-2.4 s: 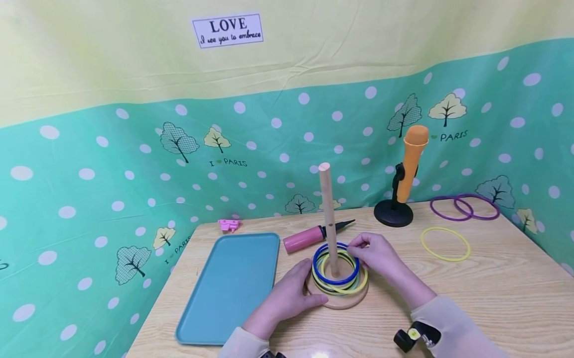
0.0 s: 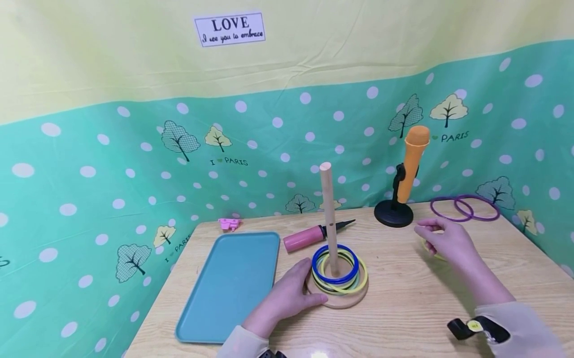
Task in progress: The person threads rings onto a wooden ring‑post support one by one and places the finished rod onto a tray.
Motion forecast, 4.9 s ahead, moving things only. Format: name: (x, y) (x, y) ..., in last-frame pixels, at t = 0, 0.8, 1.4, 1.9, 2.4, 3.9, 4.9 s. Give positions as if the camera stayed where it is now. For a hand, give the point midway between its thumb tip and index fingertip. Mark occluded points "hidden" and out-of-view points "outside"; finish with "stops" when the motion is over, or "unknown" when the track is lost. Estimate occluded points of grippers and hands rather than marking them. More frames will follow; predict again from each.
right hand: (415, 227) (450, 223) (468, 230) (469, 234) (469, 237) stops

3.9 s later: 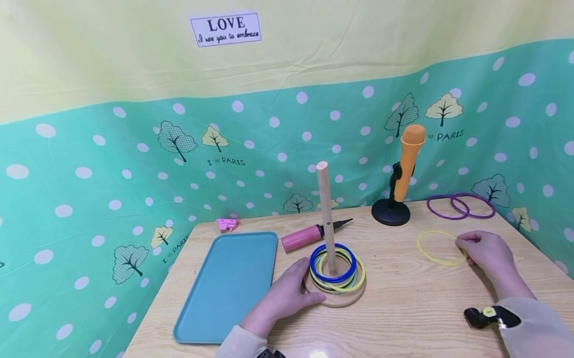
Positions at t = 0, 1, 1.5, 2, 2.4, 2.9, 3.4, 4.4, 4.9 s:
yellow plastic ring: (442, 248) (444, 247) (441, 245) (434, 239) (427, 232) (417, 223) (404, 210) (386, 193) (364, 189)
right hand: (464, 243) (464, 239) (464, 237) (456, 231) (446, 222) (436, 214) (426, 198) (412, 180) (388, 175)

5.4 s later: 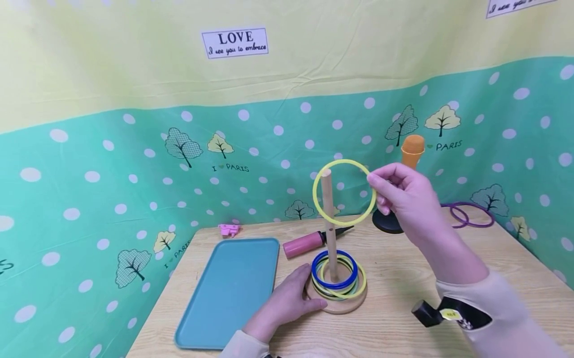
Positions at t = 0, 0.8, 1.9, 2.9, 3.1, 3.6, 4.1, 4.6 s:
yellow plastic ring: (344, 193) (332, 201) (332, 235) (331, 258) (332, 260) (334, 265) stops
right hand: (367, 178) (352, 188) (349, 222) (342, 244) (342, 247) (346, 252) stops

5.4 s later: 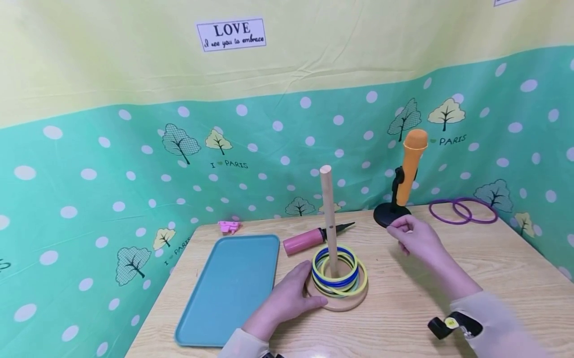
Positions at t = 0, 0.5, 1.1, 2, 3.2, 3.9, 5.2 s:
purple plastic ring: (450, 212) (450, 212) (450, 212) (450, 212) (448, 220) (442, 234) (433, 240)
purple plastic ring: (474, 210) (474, 210) (474, 210) (474, 210) (467, 222) (439, 235) (431, 241)
right hand: (389, 230) (422, 217) (456, 214) (467, 219) (453, 230) (443, 249) (460, 243)

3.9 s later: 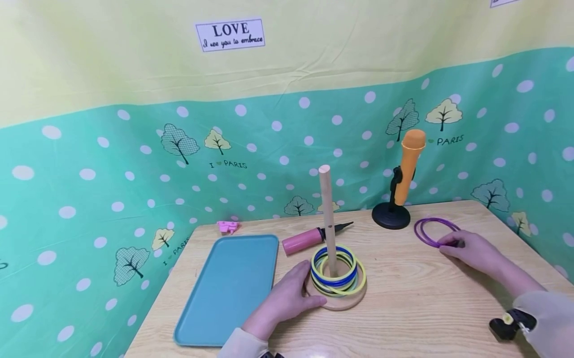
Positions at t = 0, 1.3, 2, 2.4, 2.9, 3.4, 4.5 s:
purple plastic ring: (439, 233) (431, 240) (431, 242) (439, 243) (440, 242) (434, 232) (393, 211)
purple plastic ring: (437, 234) (429, 240) (434, 245) (428, 242) stops
right hand: (441, 248) (457, 242) (457, 244) (461, 241) (465, 241) (455, 233) (415, 208)

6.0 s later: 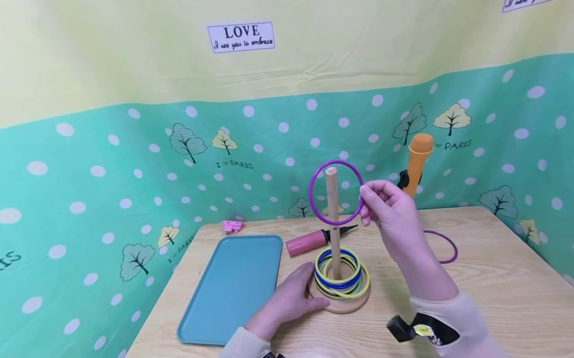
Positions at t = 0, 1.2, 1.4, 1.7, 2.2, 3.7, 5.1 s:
purple plastic ring: (336, 193) (333, 208) (334, 213) (336, 220) (338, 233) (337, 262) (339, 263)
right hand: (359, 189) (352, 205) (354, 210) (356, 216) (355, 226) (349, 250) (352, 251)

